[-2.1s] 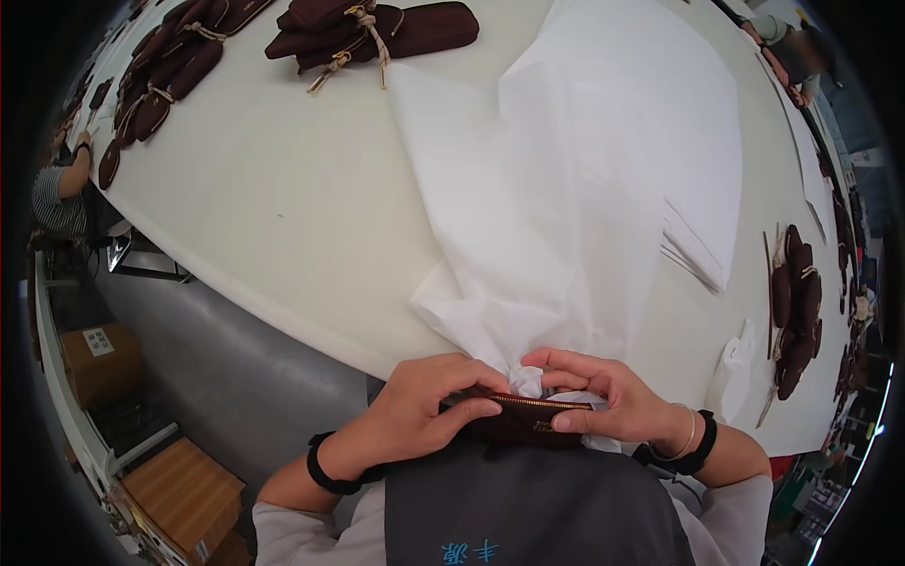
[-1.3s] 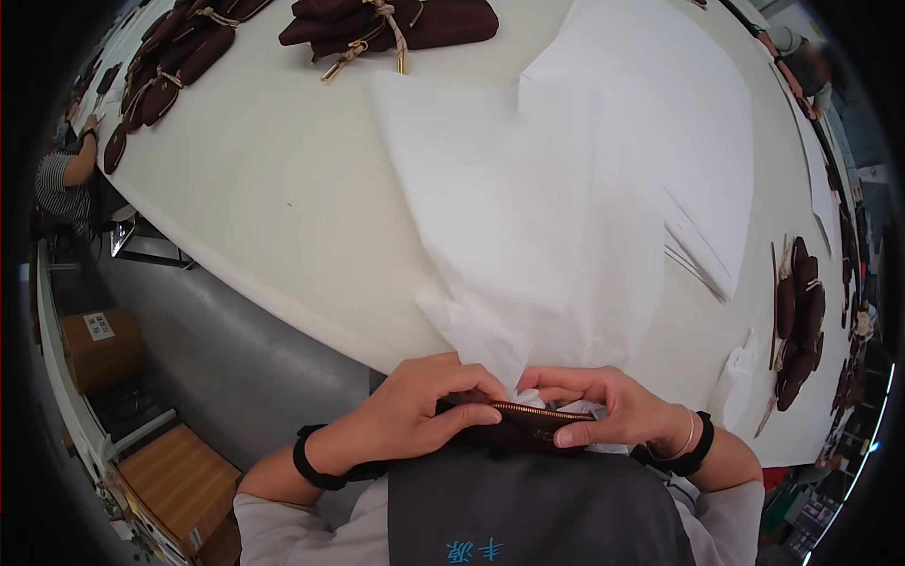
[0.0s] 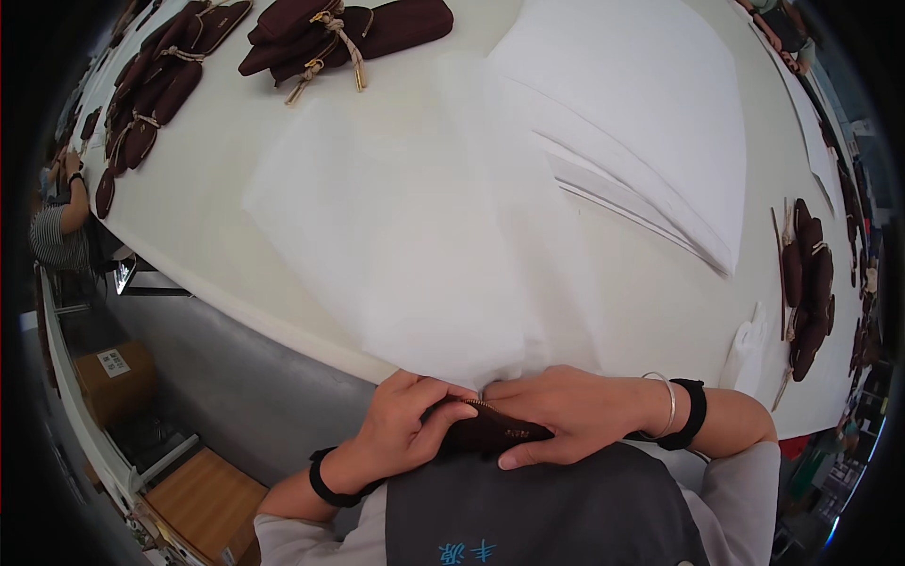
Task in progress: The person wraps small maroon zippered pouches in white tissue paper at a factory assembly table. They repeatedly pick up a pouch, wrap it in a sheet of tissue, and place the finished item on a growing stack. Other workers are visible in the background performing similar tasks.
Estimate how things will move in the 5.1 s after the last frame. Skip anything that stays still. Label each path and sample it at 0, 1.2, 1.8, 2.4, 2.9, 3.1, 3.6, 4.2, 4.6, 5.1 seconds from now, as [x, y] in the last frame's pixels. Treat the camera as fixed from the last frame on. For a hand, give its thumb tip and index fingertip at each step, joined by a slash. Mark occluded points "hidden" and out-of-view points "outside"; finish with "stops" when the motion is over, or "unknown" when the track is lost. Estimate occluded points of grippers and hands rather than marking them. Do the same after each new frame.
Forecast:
maroon zippered pouch: [492, 432] [548, 440] [552, 438] [551, 444] [548, 432] [540, 435] [552, 408] [554, 412] [545, 422] [544, 414]
white tissue paper sheet: [424, 248] [492, 251] [516, 240] [465, 255] [567, 244] [584, 245] [553, 219] [559, 216] [568, 213] [580, 242]
left hand: [471, 409]/[470, 396] [542, 460]/[517, 436] [544, 425]/[543, 396] [542, 476]/[540, 452] [529, 408]/[539, 393] [534, 395]/[538, 383] [536, 370]/[535, 356] [517, 395]/[520, 361] [505, 400]/[497, 387] [525, 377]/[510, 354]
right hand: [508, 467]/[491, 423] [586, 408]/[576, 387] [592, 425]/[592, 406] [568, 433]/[571, 418] [587, 444]/[572, 426] [572, 451]/[557, 448] [589, 400]/[584, 401] [607, 368]/[605, 352] [600, 434]/[598, 409] [602, 381]/[613, 364]

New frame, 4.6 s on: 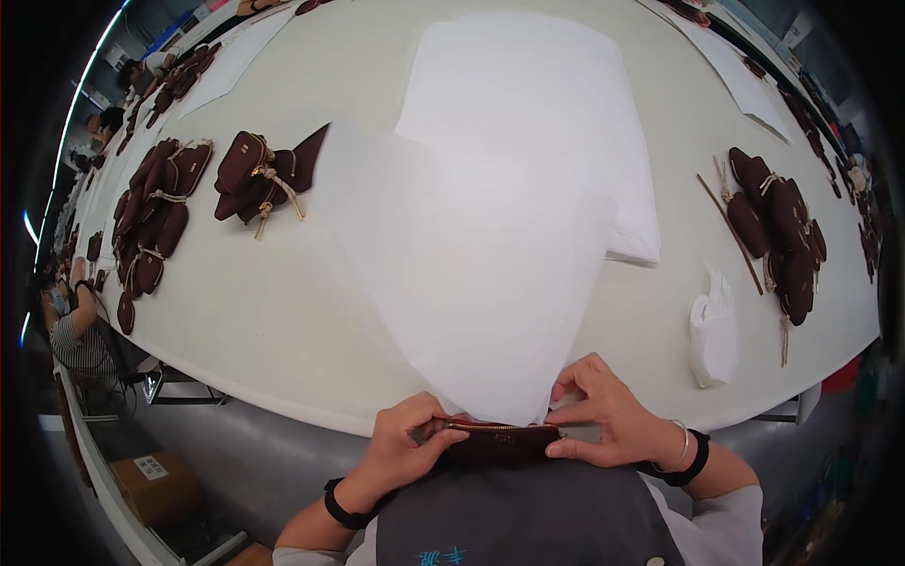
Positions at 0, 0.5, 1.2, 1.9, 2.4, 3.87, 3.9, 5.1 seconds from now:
white tissue paper sheet: [474, 269] [492, 288] [493, 317] [488, 338] [487, 358] [495, 346] [494, 347] [516, 369]
left hand: [467, 433]/[458, 423] [471, 409]/[462, 394] [466, 430]/[479, 417] [469, 439]/[465, 423] [464, 450]/[462, 434] [453, 444]/[452, 442] [456, 446]/[453, 443] [473, 432]/[471, 433]
right hand: [550, 445]/[548, 424] [550, 399]/[559, 382] [558, 436]/[546, 422] [546, 402]/[531, 360] [550, 429]/[530, 406] [548, 436]/[539, 407] [547, 436]/[536, 407] [527, 444]/[525, 423]

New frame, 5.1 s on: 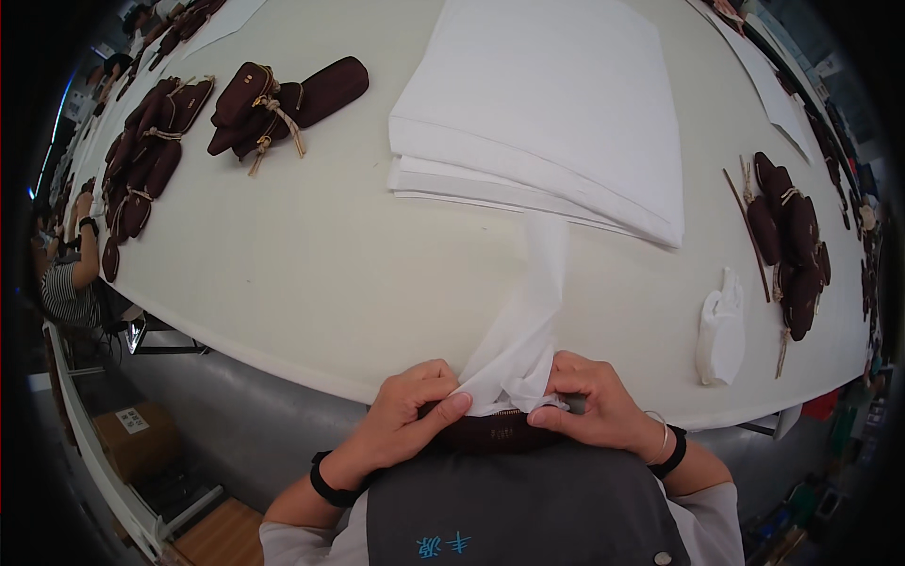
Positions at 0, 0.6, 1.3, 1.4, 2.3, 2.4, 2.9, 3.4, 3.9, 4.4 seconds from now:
maroon zippered pouch: [501, 433] [500, 435] [504, 439] [507, 440] [508, 440] [507, 433] [522, 423] [518, 422] [501, 400] [497, 396]
white tissue paper sheet: [520, 340] [495, 339] [497, 396] [513, 397] [505, 419] [503, 408] [539, 395] [541, 387] [524, 376] hidden
left hand: [468, 405]/[465, 405] [466, 406]/[472, 369] [486, 429]/[477, 372] [499, 447]/[500, 380] [489, 455]/[499, 404] [492, 439]/[502, 390] [513, 439]/[520, 391] [505, 414]/[538, 375] [517, 377]/[515, 357] [520, 369]/[520, 359]
right hand: [526, 422]/[524, 399] [528, 409]/[513, 383] [528, 412]/[511, 388] [527, 413]/[512, 391] [526, 450]/[508, 397] [528, 445]/[512, 395] [556, 416]/[537, 376] [549, 392]/[542, 373] [539, 384]/[540, 363] [529, 386]/[530, 375]

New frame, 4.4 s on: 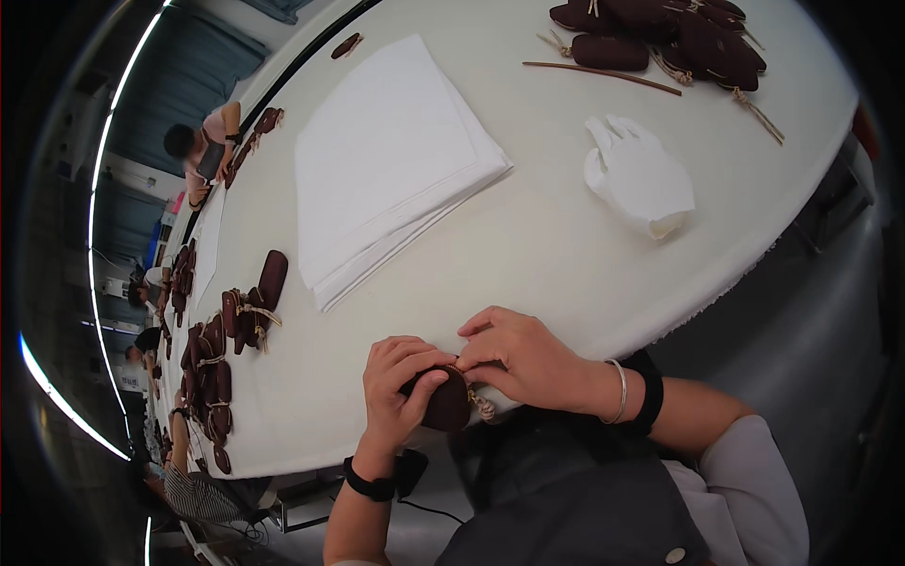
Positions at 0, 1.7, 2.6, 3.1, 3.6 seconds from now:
maroon zippered pouch: [443, 399] [452, 405] [466, 438] [457, 439] [450, 441]
left hand: [449, 368]/[444, 360] [458, 365]/[451, 366] [451, 409]/[444, 404] [462, 428]/[437, 409] [462, 437]/[425, 390]
right hand: [471, 377]/[463, 367] [491, 362]/[488, 353] [489, 396]/[478, 391] [479, 411]/[474, 403] [455, 405]/[445, 393]

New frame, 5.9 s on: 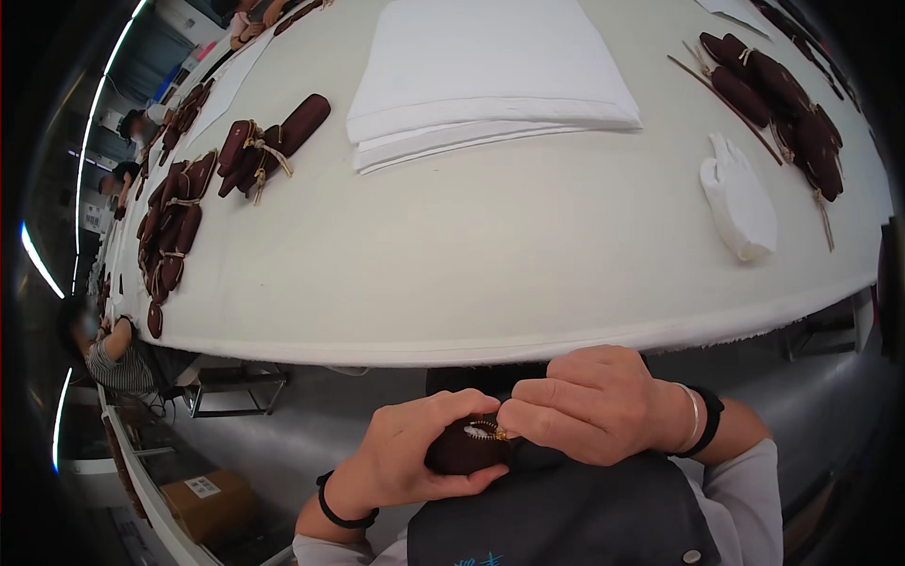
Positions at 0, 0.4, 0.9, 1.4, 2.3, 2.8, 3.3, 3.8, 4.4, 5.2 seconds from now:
maroon zippered pouch: [467, 444] [483, 447] [492, 435] [514, 395] [525, 248] [520, 248] [502, 261] [507, 259] [507, 259] [540, 248]
white tissue paper sheet: [477, 430] [508, 445] hidden hidden hidden hidden hidden hidden hidden hidden
white stuffed glove: [740, 202] [740, 202] [740, 202] [740, 202] [731, 191] [662, 215] [500, 205] [510, 204] [471, 210] [584, 130]
left hand: [502, 471]/[497, 400] [511, 494]/[512, 427] [525, 469]/[508, 415] [529, 433]/[524, 352] [514, 307]/[461, 218] [521, 310]/[447, 211] [529, 301]/[451, 202] [531, 298]/[455, 202] [522, 317]/[415, 203] [530, 324]/[483, 226]
right hand: [515, 422]/[517, 413] [544, 439]/[531, 430] [517, 414]/[512, 402] [564, 373]/[580, 351] [713, 234]/[724, 169] [667, 271]/[653, 164] [513, 259]/[491, 182] [518, 254]/[513, 171] [478, 247]/[460, 159] [590, 159]/[577, 71]

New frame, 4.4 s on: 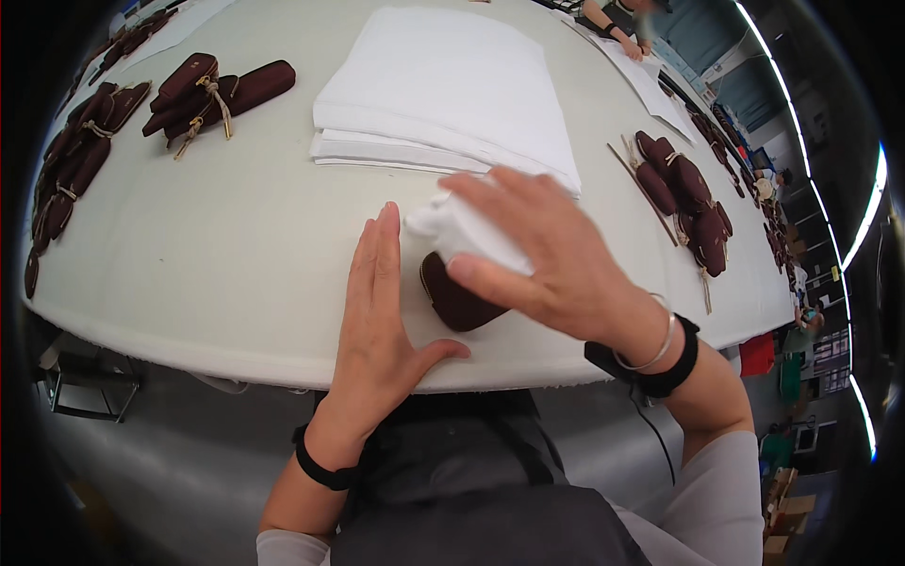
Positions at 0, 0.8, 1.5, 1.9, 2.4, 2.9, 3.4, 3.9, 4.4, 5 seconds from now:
maroon zippered pouch: [467, 290] [487, 284] [512, 319] [509, 325] [504, 321] [500, 323] [494, 318] [473, 333] [479, 325] [479, 325]
white stuffed glove: [474, 235] [598, 200] [693, 222] [565, 263] [599, 247] [590, 282] [599, 257] [524, 282] [486, 262] [634, 241]
left hand: [457, 346]/[395, 212] [462, 355]/[442, 252] [478, 382]/[474, 331] [479, 379]/[473, 335] [475, 382]/[464, 338] [470, 378]/[461, 335] [468, 375]/[453, 337] [461, 370]/[429, 353] [464, 369]/[424, 349] [476, 373]/[448, 314]
right hand: [463, 271]/[465, 184] [604, 222]/[594, 150] [706, 250]/[702, 181] [552, 293]/[576, 215] [602, 270]/[611, 202] [566, 331]/[607, 235] [578, 330]/[630, 242] [497, 358]/[513, 280] [463, 299]/[468, 237] [544, 322]/[574, 257]

